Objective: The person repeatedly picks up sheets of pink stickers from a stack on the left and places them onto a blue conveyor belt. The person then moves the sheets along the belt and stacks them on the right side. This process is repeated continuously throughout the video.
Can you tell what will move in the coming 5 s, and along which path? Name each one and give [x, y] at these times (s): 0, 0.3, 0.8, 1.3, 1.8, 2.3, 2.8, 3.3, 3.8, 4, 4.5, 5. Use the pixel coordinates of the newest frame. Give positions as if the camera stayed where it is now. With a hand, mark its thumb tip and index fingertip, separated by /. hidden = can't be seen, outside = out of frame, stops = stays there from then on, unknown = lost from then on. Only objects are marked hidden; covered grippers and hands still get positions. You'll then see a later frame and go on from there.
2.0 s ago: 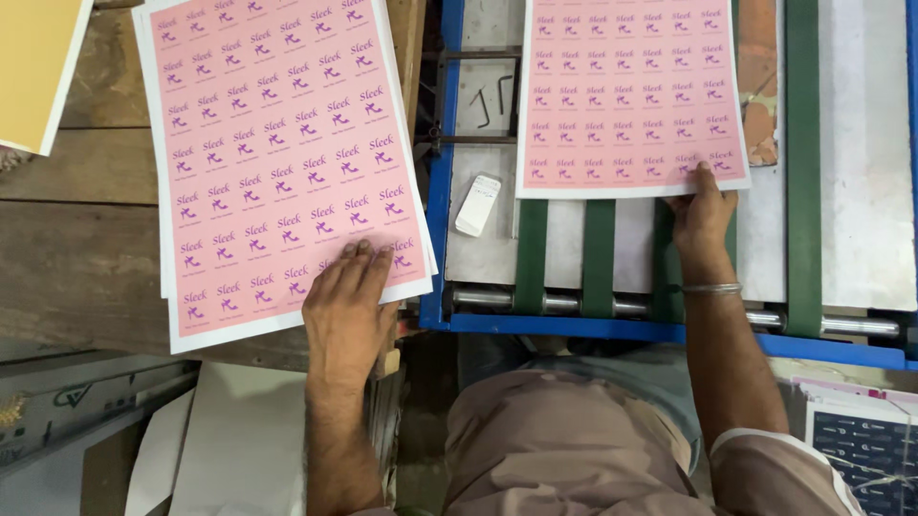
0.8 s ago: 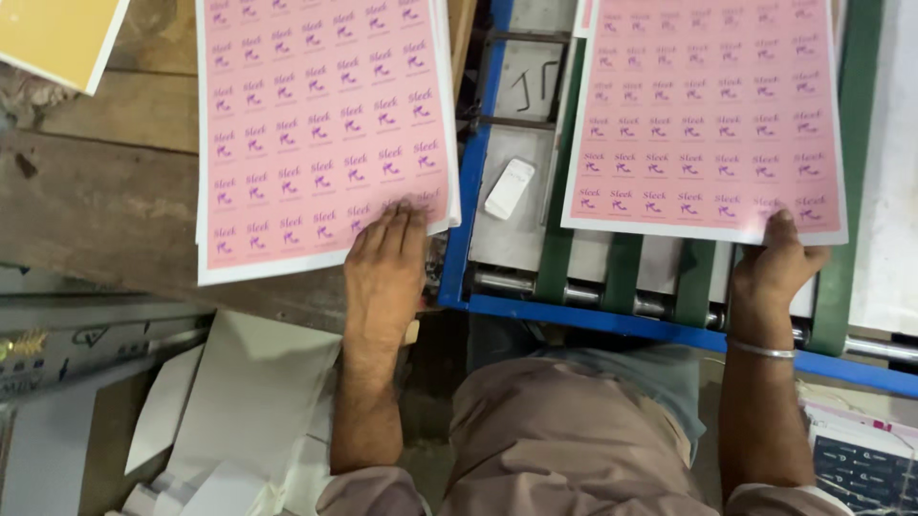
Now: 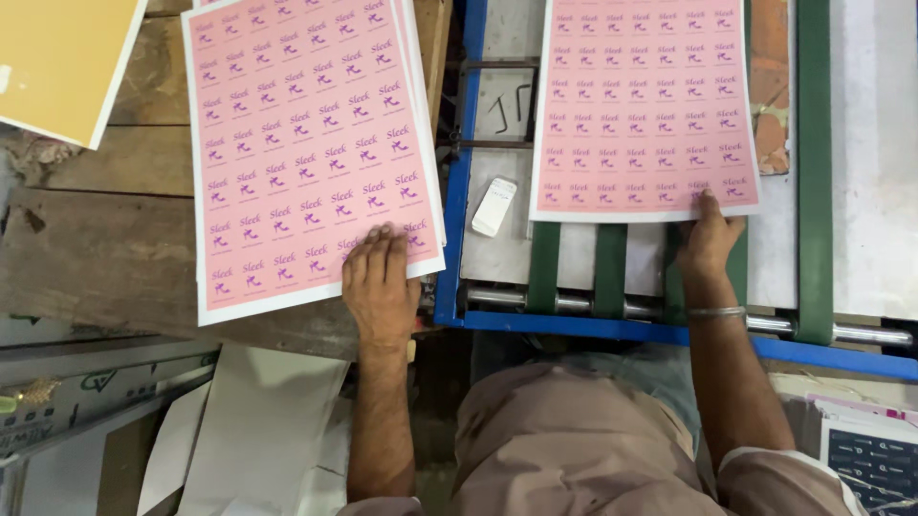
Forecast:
pink sticker sheet: [645, 89] [574, 99] [574, 99] [574, 99] hidden hidden hidden hidden hidden hidden hidden hidden
pink sticker sheet: [308, 146] [297, 161] [443, 162] [647, 163] [642, 132] [670, 91] [670, 91] [670, 91] hidden hidden hidden hidden
pink sticker sheet: hidden hidden [303, 134] [303, 134] [303, 134] [314, 128] [482, 161] [693, 165] [672, 128] [665, 114] [662, 86] [662, 86]
pink sticker sheet: hidden hidden hidden hidden hidden hidden [311, 102] [311, 102] [311, 102] [311, 102] [311, 102] [306, 143]
left hand: [410, 254]/[405, 232] [384, 251]/[381, 215] [523, 268]/[503, 219] [396, 209]/[381, 187] [405, 245]/[399, 221] [381, 240]/[383, 216] [555, 317]/[543, 269] [415, 226]/[415, 203] [423, 223]/[416, 208] [428, 233]/[414, 213] [413, 235]/[390, 207] [378, 235]/[380, 209]
right hand: [709, 194]/[722, 189] [677, 203]/[673, 193] [602, 217]/[599, 193] [744, 272]/[752, 259] [714, 231]/[721, 224] [702, 245]/[700, 233] [567, 272]/[565, 246] [730, 280]/[745, 266] [714, 247]/[727, 247] [713, 202]/[721, 200] [684, 193]/[672, 192] [599, 266]/[582, 243]

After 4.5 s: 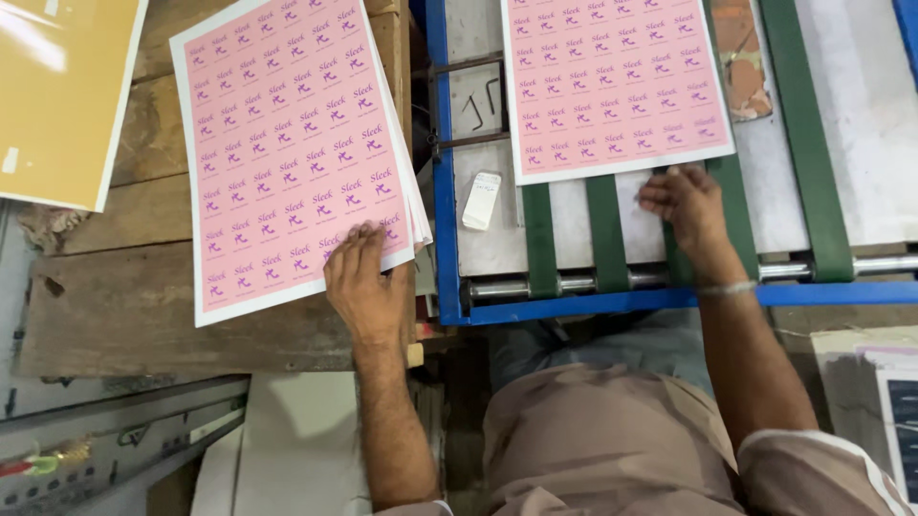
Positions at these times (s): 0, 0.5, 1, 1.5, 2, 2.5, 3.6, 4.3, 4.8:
pink sticker sheet: [290, 148] [287, 175] [547, 137] [626, 137] [617, 70] [596, 56] [596, 56] hidden hidden
pink sticker sheet: hidden [293, 152] [293, 152] [293, 152] [293, 152] [405, 162] [613, 119] [582, 52] [582, 52]
pink sticker sheet: hidden hidden hidden hidden hidden [229, 184] [229, 184] [270, 161] [456, 134]
left hand: [404, 247]/[378, 223] [365, 250]/[364, 226] [464, 272]/[429, 228] [394, 260]/[388, 237] [399, 274]/[389, 242] [542, 286]/[516, 231] [398, 261]/[387, 238] [311, 236]/[306, 220] [497, 281]/[465, 234]
right hand: [674, 166]/[664, 167] [590, 250]/[572, 230] [690, 197]/[697, 183] [728, 233]/[749, 215] [702, 163]/[700, 152] [548, 259]/[528, 230] [710, 230]/[724, 221] [662, 227]/[659, 214] [613, 213]/[616, 188]

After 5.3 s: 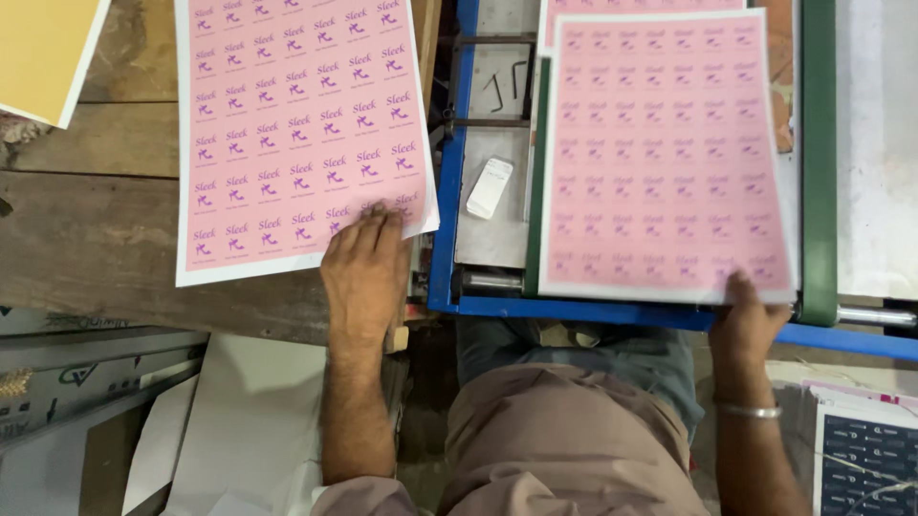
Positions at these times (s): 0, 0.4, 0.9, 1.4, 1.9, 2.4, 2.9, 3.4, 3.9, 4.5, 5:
pink sticker sheet: [664, 153] [653, 151] [649, 84] [652, 67] [652, 67] [652, 67] hidden hidden hidden hidden hidden
pink sticker sheet: [301, 118] [301, 118] [301, 118] [439, 135] [672, 109] [659, 166] [658, 100] [710, 62] [710, 62] [710, 62] hidden
pink sticker sheet: hidden hidden hidden [310, 116] [310, 116] [310, 116] [310, 116] [349, 128] [579, 125] [656, 181] [656, 100]
left hand: [404, 239]/[394, 213] [403, 249]/[395, 221] [405, 263]/[394, 224] [513, 268]/[516, 223] [412, 235]/[399, 201] [405, 239]/[396, 210] [398, 252]/[398, 219] [434, 257]/[440, 214] [442, 248]/[414, 200] [401, 239]/[405, 219] [411, 239]/[405, 214]
right hand: [739, 273]/[756, 260] [718, 270]/[728, 264] [712, 217]/[704, 212] [570, 274]/[554, 236] [743, 221]/[764, 206] [707, 304]/[710, 301] [708, 216]/[706, 211] [614, 260]/[598, 233] [703, 220]/[718, 201] [726, 311]/[733, 304] [714, 224]/[712, 213]

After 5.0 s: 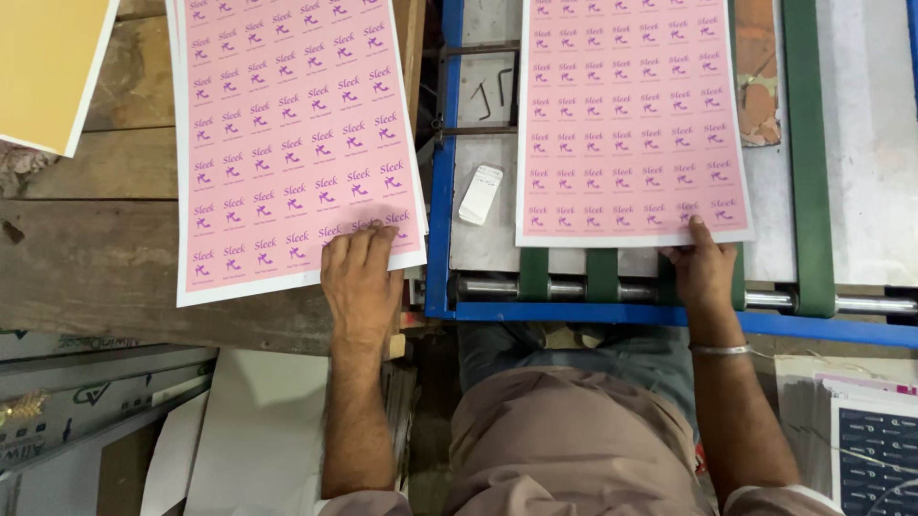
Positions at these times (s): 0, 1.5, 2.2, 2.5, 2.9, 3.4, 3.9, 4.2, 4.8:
pink sticker sheet: [631, 103] [608, 19] hidden hidden hidden hidden hidden hidden hidden
pink sticker sheet: [297, 129] [630, 161] [623, 100] [616, 76] [616, 76] [616, 76] [616, 76] hidden hidden
pink sticker sheet: hidden [286, 138] [286, 138] [282, 137] [398, 153] [633, 111] [628, 165] [623, 121] [629, 60]
left hand: [397, 251]/[390, 226] [394, 242]/[387, 217] [399, 255]/[389, 231] [345, 249]/[344, 217] [514, 269]/[511, 227] [393, 242]/[379, 207] [389, 251]/[383, 230] [392, 251]/[384, 233] [355, 243]/[358, 213]
right hand: [697, 221]/[695, 210] [725, 278]/[737, 262] [696, 208]/[704, 199] [690, 227]/[687, 217] [548, 262]/[531, 232] [727, 213]/[746, 198] [709, 288]/[714, 283] [700, 228]/[719, 234] [640, 240]/[633, 222]

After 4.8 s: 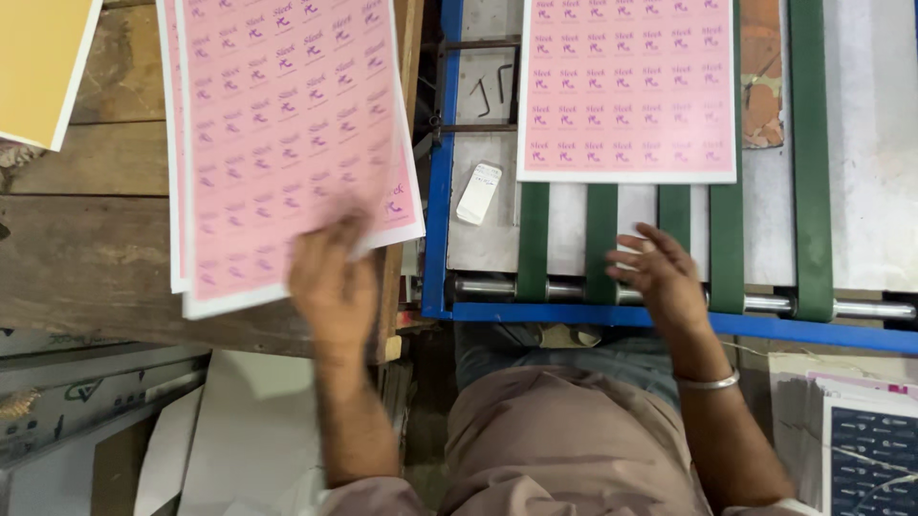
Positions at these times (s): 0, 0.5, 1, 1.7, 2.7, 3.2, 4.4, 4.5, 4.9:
pink sticker sheet: [287, 136] [481, 154] [649, 157] [632, 97] [683, 46] [683, 46] hidden hidden hidden
pink sticker sheet: [402, 208] [402, 208] [402, 208] [402, 208] [540, 135] [636, 176] [623, 67] stops
pink sticker sheet: hidden hidden hidden hidden [283, 132] [283, 132] [388, 148] [418, 145] [626, 101]
left hand: [356, 248]/[360, 219] [482, 285]/[457, 233] [391, 253]/[384, 224] [392, 263]/[385, 234] [454, 283]/[428, 239] [388, 255]/[390, 230] [479, 278]/[483, 236] [529, 299]/[512, 246] [406, 260]/[390, 222]
right hand: [645, 245]/[638, 226] [648, 228]/[643, 224] [742, 285]/[751, 273] [717, 215]/[723, 216] [671, 225]/[675, 208] [721, 301]/[726, 290] [564, 280]/[545, 248] [556, 268]/[551, 241] [719, 222]/[733, 211]

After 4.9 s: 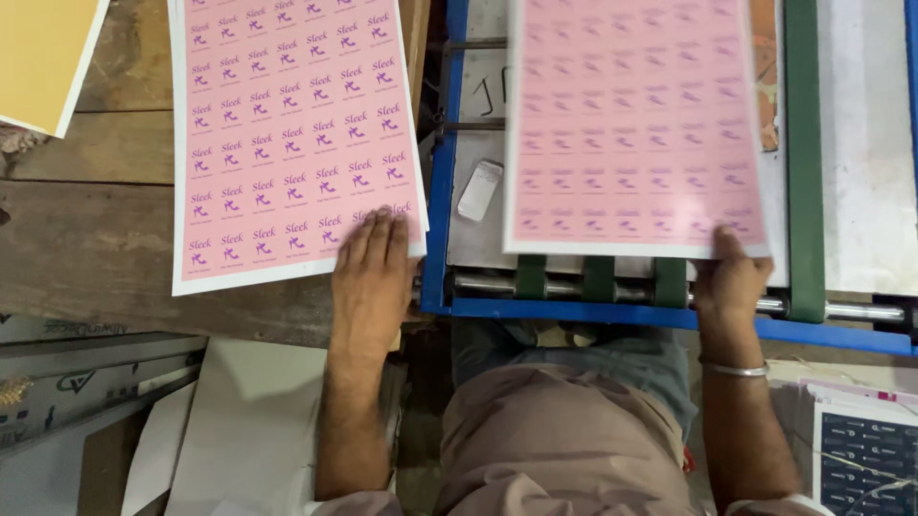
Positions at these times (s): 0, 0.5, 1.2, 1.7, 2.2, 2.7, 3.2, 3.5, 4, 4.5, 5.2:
pink sticker sheet: [634, 107] [635, 193] [639, 97] [632, 79] [632, 79] [632, 79] hidden hidden hidden hidden hidden
pink sticker sheet: [294, 122] [294, 122] [294, 122] [418, 154] [642, 125] [640, 185] [636, 104] [638, 78] [638, 78] [638, 78] hidden
pink sticker sheet: hidden hidden hidden [301, 125] [301, 125] [301, 125] [301, 125] [301, 132] [435, 141] [655, 142] [636, 142]
left hand: [412, 258]/[397, 220] [397, 255]/[396, 219] [393, 267]/[395, 232] [532, 308]/[528, 250] [405, 234]/[399, 205] [410, 260]/[405, 223] [406, 268]/[393, 228] [374, 268]/[367, 227] [540, 304]/[532, 249] [396, 250]/[401, 219] [393, 257]/[395, 223]
right hand: [722, 230]/[736, 219] [712, 320]/[717, 309] [706, 227]/[700, 216] [556, 284]/[534, 256] [738, 234]/[753, 224] [713, 314]/[717, 306] [704, 228]/[703, 217] [693, 251]/[689, 240] [565, 259]/[552, 231] [743, 251]/[751, 241] [718, 251]/[729, 250]

